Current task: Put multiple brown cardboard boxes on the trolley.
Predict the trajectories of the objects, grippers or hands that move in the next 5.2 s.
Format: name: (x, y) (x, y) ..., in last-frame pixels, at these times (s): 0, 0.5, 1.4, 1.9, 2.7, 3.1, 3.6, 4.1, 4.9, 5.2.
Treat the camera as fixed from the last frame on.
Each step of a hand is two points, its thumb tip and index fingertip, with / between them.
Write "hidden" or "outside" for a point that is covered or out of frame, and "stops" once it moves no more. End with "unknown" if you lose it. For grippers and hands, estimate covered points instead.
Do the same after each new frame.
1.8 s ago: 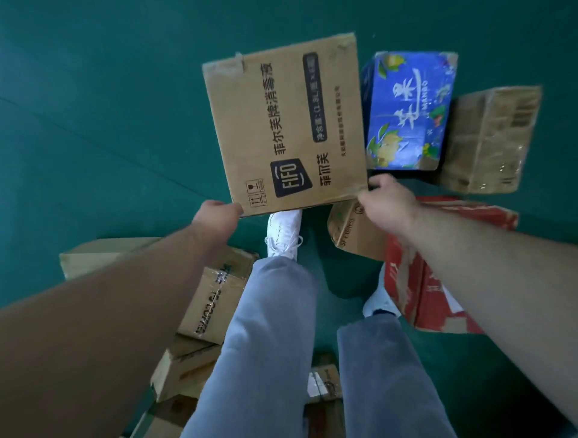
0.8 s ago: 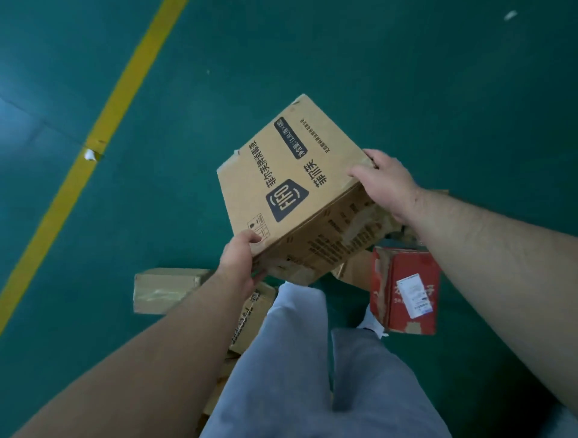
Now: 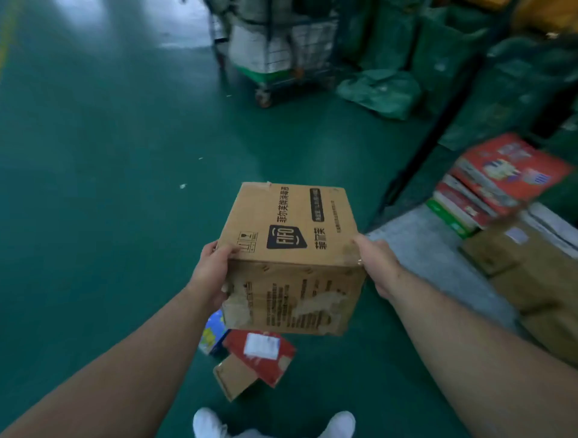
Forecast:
brown FIFO cardboard box: (291, 255) (440, 316) (473, 285) (537, 286) (547, 259) (541, 246) (547, 233) (552, 232) (571, 223) (567, 227)
left hand: (237, 247)/(233, 243) (508, 268)/(500, 256) (554, 203)/(559, 196) outside outside outside outside outside/(576, 187) (568, 181)/(570, 178) (559, 185)/(562, 181)
right hand: (347, 239)/(347, 249) outside/(561, 350) outside/(568, 274) outside outside/(577, 246) outside/(571, 236) (552, 214)/(549, 219) outside outside outside

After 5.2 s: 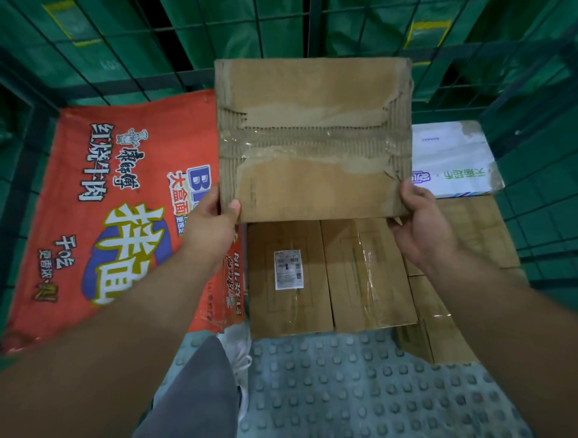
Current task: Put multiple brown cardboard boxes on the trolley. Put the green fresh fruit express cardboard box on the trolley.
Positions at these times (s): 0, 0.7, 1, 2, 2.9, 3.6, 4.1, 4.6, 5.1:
brown FIFO cardboard box: (313, 140) (307, 128) (305, 126) (304, 140) (307, 147) (307, 147) hidden hidden hidden
left hand: (235, 203)/(230, 178) (232, 191)/(223, 176) (232, 179)/(219, 167) (224, 148)/(195, 149) outside unknown
right hand: (399, 184)/(400, 187) (400, 166)/(392, 178) (399, 152)/(393, 170) (394, 136)/(409, 154) outside unknown

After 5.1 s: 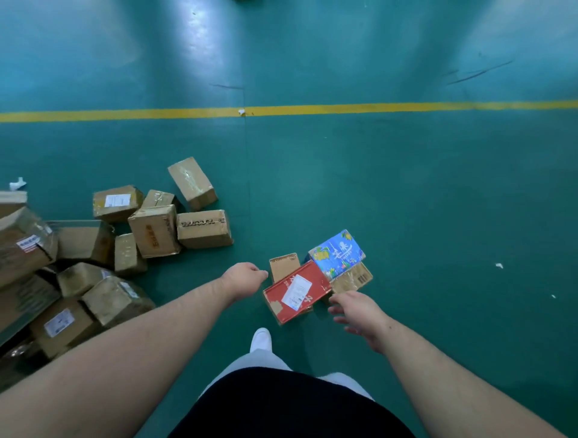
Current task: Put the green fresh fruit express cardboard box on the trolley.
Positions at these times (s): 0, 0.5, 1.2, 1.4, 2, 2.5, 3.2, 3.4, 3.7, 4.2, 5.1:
brown HYNAUT box with blue print: (22, 244) (22, 244) (22, 244) (22, 244) (22, 244) outside (13, 288) (8, 328) (35, 408) outside outside
left hand: (263, 271)/(261, 282) (216, 294)/(220, 305) outside/(2, 434) outside outside outside outside outside outside outside outside
right hand: (334, 297)/(329, 303) (289, 249)/(287, 257) (67, 333)/(75, 338) outside/(5, 355) (24, 247)/(30, 253) (10, 219)/(28, 222) outside/(12, 237) outside outside outside unknown

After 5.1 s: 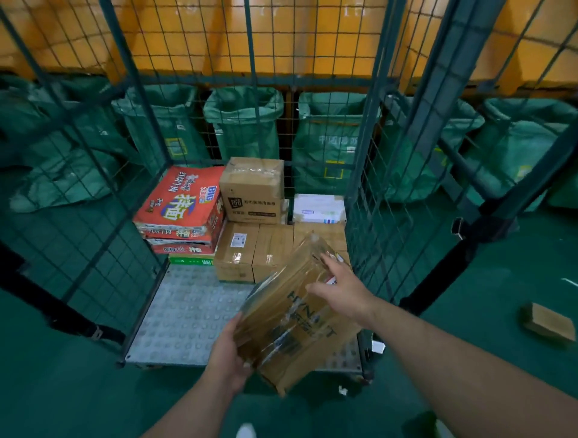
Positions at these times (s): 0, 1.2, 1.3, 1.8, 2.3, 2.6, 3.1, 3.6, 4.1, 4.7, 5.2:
brown HYNAUT box with blue print: (296, 314) (307, 252) (307, 248) (305, 248) (318, 209) (313, 197) stops
left hand: (243, 314)/(256, 319) (269, 218)/(272, 213) (274, 224)/(265, 217) (273, 254)/(269, 254) (287, 215)/(283, 216) (288, 209)/(285, 209) (300, 200)/(299, 199) (300, 223)/(302, 224) (316, 277)/(317, 279) outside outside
right hand: (306, 281)/(319, 249) (280, 281)/(280, 287) (280, 278)/(279, 281) (336, 258)/(336, 266) (346, 223)/(344, 227) (346, 207)/(343, 211) (341, 210)/(346, 213) (320, 233)/(320, 238) (324, 287)/(318, 288) outside outside

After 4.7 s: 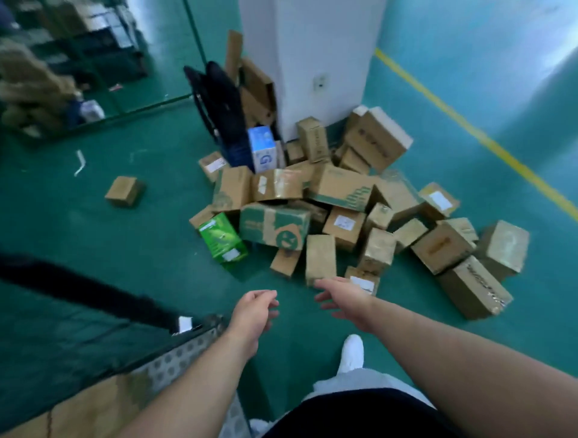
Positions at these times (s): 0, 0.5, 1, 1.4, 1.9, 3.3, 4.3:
green fresh fruit express box: (275, 227) (275, 227) (275, 227) (275, 227) (275, 220) (275, 233) outside
left hand: (273, 293)/(273, 297) (319, 228)/(319, 234) (273, 186)/(274, 192) (250, 189)/(251, 196) (251, 209)/(249, 214) (247, 250)/(245, 254) outside
right hand: (316, 281)/(315, 288) (370, 215)/(367, 223) (328, 191)/(327, 199) (300, 198)/(299, 205) (298, 219)/(300, 223) (289, 180)/(292, 185) (165, 424)/(172, 410)

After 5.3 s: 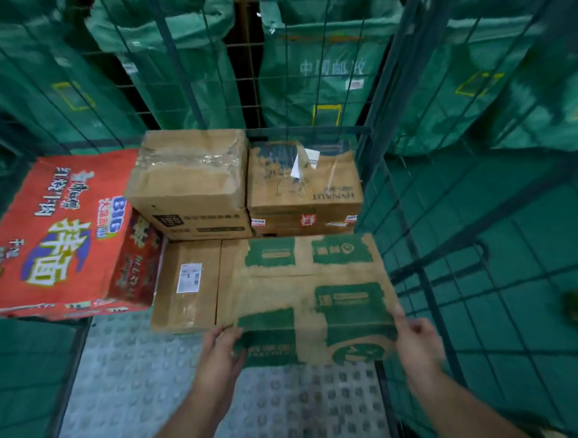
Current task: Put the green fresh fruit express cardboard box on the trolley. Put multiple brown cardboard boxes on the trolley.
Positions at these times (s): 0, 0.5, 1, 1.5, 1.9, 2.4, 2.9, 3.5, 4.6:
green fresh fruit express box: (312, 298) (327, 254) (322, 258) (322, 258) (322, 258) hidden hidden hidden hidden
left hand: (241, 331)/(235, 327) (278, 290)/(282, 292) (274, 321)/(276, 324) outside outside unknown
right hand: (400, 308)/(401, 332) (351, 298)/(350, 299) (350, 347)/(347, 354) outside outside unknown

